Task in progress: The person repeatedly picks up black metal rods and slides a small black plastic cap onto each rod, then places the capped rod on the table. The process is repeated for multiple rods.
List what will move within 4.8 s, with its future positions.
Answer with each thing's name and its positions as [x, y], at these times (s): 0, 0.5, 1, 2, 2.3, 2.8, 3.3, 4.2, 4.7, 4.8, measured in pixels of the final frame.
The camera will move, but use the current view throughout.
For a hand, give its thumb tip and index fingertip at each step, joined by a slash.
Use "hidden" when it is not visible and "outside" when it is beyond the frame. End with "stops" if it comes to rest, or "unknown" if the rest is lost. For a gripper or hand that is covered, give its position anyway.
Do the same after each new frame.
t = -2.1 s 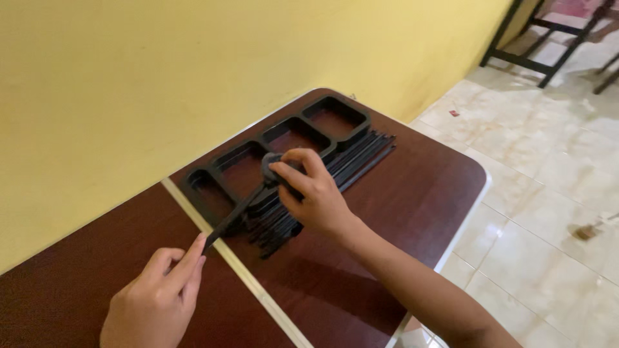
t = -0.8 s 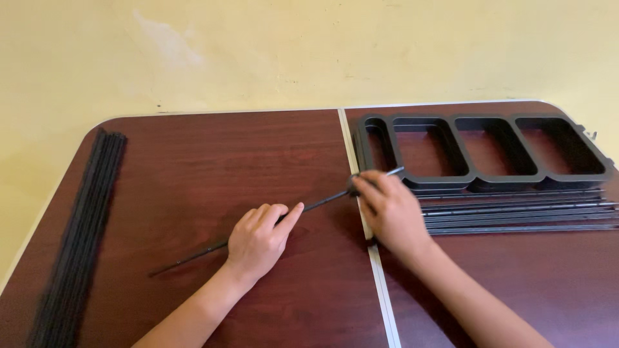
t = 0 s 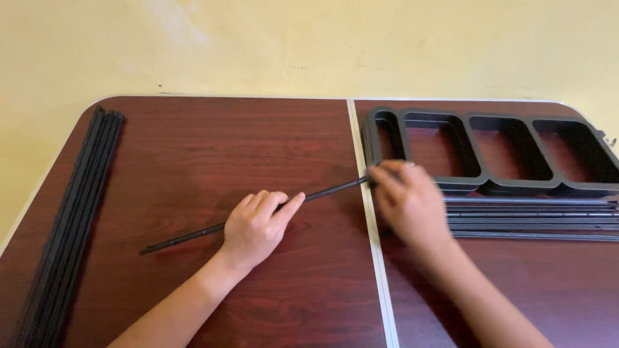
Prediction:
thin black metal rod: [276, 207] [284, 206] [285, 204] [287, 205] [290, 207] [276, 197] [283, 187] [283, 188] [279, 188] [277, 189]
gray and yellow cloth: [380, 179] [376, 178] [396, 169] [406, 165] [393, 173] [423, 179] [448, 193] [439, 185] [435, 191] [428, 190]
left hand: [287, 207]/[301, 194] [293, 204]/[304, 195] [292, 206]/[298, 193] [298, 207]/[297, 195] [300, 202]/[305, 195] [297, 198]/[298, 189] [288, 192]/[295, 182] stops
right hand: [381, 187]/[374, 169] [376, 190]/[368, 170] [395, 181]/[388, 159] [405, 176]/[401, 157] [392, 184]/[387, 165] [424, 163]/[422, 141] [448, 150]/[425, 160] [456, 141]/[443, 138] [451, 147]/[439, 145] [447, 147]/[433, 143]

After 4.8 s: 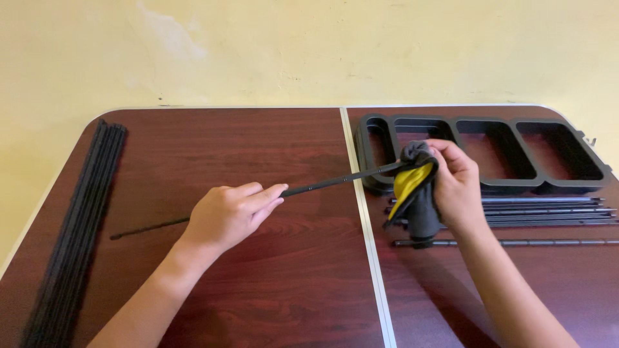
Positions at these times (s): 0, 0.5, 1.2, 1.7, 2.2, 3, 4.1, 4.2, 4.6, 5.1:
thin black metal rod: [267, 198] [249, 195] [241, 194] [240, 206] [254, 206] [233, 201] [165, 246] [166, 251] [177, 252] [181, 251]
gray and yellow cloth: [416, 191] [419, 204] [420, 201] [383, 170] [389, 162] [404, 164] [248, 221] [267, 204] [269, 197] [300, 188]
left hand: [279, 203]/[283, 188] [268, 190]/[277, 181] [262, 190]/[279, 177] [288, 194]/[297, 182] [288, 199]/[304, 182] [269, 194]/[289, 180] [196, 232]/[203, 222] [195, 237]/[204, 221] [205, 241]/[213, 221] [209, 236]/[216, 222]
right hand: [431, 149]/[418, 146] [410, 165]/[393, 162] [418, 154]/[402, 153] [383, 171]/[387, 153] [392, 165]/[390, 147] [404, 162]/[401, 141] [248, 214]/[242, 204] [270, 203]/[263, 193] [268, 206]/[266, 193] [297, 180]/[293, 172]

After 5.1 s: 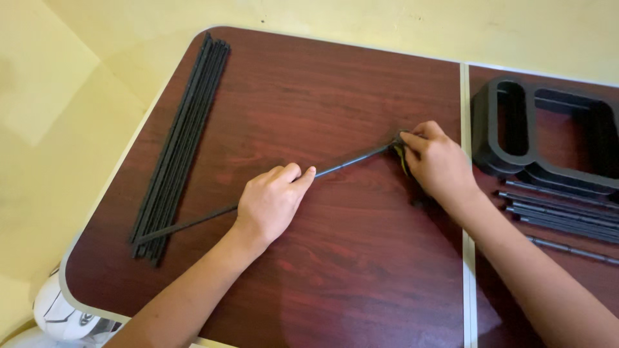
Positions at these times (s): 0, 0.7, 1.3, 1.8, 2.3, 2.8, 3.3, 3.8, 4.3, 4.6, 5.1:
thin black metal rod: [273, 191] [275, 197] [277, 195] [274, 197] [277, 198] [278, 199] [286, 192] [290, 194] [290, 193] [286, 196] [283, 194]
gray and yellow cloth: [404, 155] [386, 162] [339, 174] [362, 154] [383, 153] [351, 168] [410, 156] [346, 175] [353, 170] [394, 146] [354, 171]
left hand: [302, 184]/[311, 171] [313, 189]/[310, 174] [307, 185]/[307, 171] [296, 189]/[308, 167] [305, 190]/[313, 171] [304, 193]/[319, 175] [304, 191]/[319, 166] [308, 192]/[323, 177] [309, 192]/[324, 175] [309, 192]/[325, 174] [303, 192]/[321, 175]
right hand: [404, 145]/[401, 135] [390, 161]/[382, 146] [343, 186]/[336, 168] [366, 157]/[361, 143] [384, 152]/[377, 138] [353, 168]/[348, 156] [406, 154]/[402, 137] [355, 178]/[349, 163] [361, 175]/[355, 160] [397, 150]/[390, 135] [362, 175]/[354, 157]

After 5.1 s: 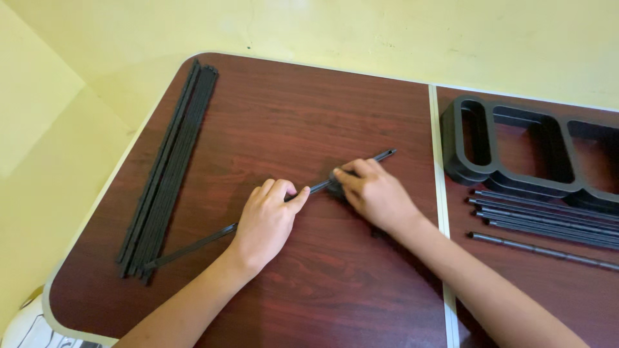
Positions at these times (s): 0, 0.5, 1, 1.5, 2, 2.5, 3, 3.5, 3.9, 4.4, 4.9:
thin black metal rod: [272, 209] [268, 207] [267, 209] [275, 211] [292, 204] [300, 202] stops
gray and yellow cloth: [339, 186] [350, 178] [346, 175] [341, 183] [338, 189] [384, 155] [385, 152] [364, 167] [351, 170] [338, 178] [334, 180]
right hand: [347, 189]/[339, 173] [352, 182]/[346, 166] [348, 177]/[342, 158] [343, 187]/[336, 167] [342, 190]/[332, 173] [390, 151]/[388, 139] [385, 161]/[395, 143] [358, 170]/[373, 156] [353, 181]/[350, 166] [346, 188]/[341, 169] [343, 191]/[335, 174]

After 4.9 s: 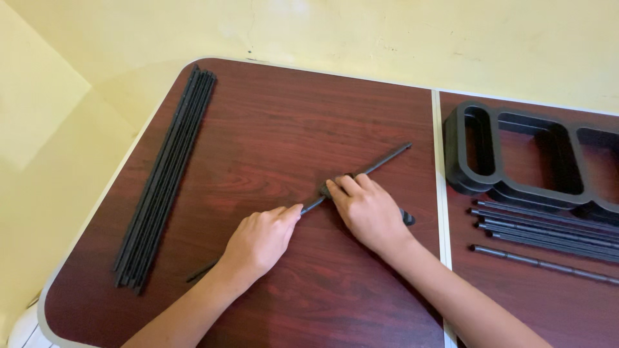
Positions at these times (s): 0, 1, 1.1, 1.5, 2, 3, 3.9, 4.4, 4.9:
thin black metal rod: [299, 214] [301, 216] [298, 218] [298, 217] [301, 218] [309, 210] [310, 209] [314, 204] [311, 202]
gray and yellow cloth: [332, 189] [389, 158] [379, 163] [350, 182] [335, 192] [355, 180] [356, 178] [386, 162] [346, 177]
left hand: [295, 219]/[296, 208] [299, 224]/[301, 208] [299, 224]/[302, 209] [298, 224]/[302, 208] [298, 225]/[309, 208] [297, 227]/[315, 208] [297, 228]/[316, 208] [294, 217]/[298, 207] [292, 215]/[294, 207]
right hand: [341, 200]/[332, 183] [393, 166]/[391, 154] [384, 171]/[381, 161] [359, 189]/[354, 178] [340, 201]/[335, 190] [361, 191]/[357, 178] [363, 187]/[359, 176] [390, 168]/[387, 159] [356, 187]/[350, 173]

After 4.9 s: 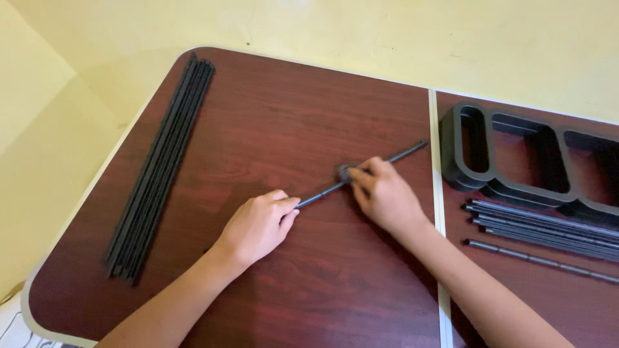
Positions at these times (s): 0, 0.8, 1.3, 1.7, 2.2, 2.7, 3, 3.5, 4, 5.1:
thin black metal rod: [313, 199] [315, 198] [308, 198] [307, 197] [302, 203] [297, 204] [297, 204] [296, 205] [299, 209] [304, 205]
gray and yellow cloth: [348, 175] [359, 170] [340, 174] [323, 183] [345, 175] [361, 163] [344, 173] [354, 168] [335, 184] [352, 172]
left hand: [294, 211]/[296, 204] [297, 212]/[300, 202] [296, 206]/[298, 194] [301, 205]/[305, 195] [298, 209]/[298, 202] [288, 211]/[280, 213] [286, 212]/[278, 215] [287, 213]/[284, 211] [292, 222]/[291, 210] [293, 218]/[292, 198]
right hand: [358, 185]/[353, 171] [363, 176]/[360, 167] [346, 185]/[341, 170] [328, 196]/[324, 180] [346, 186]/[343, 172] [367, 169]/[364, 160] [349, 181]/[343, 170] [361, 176]/[352, 165] [340, 200]/[332, 182] [359, 185]/[354, 172]

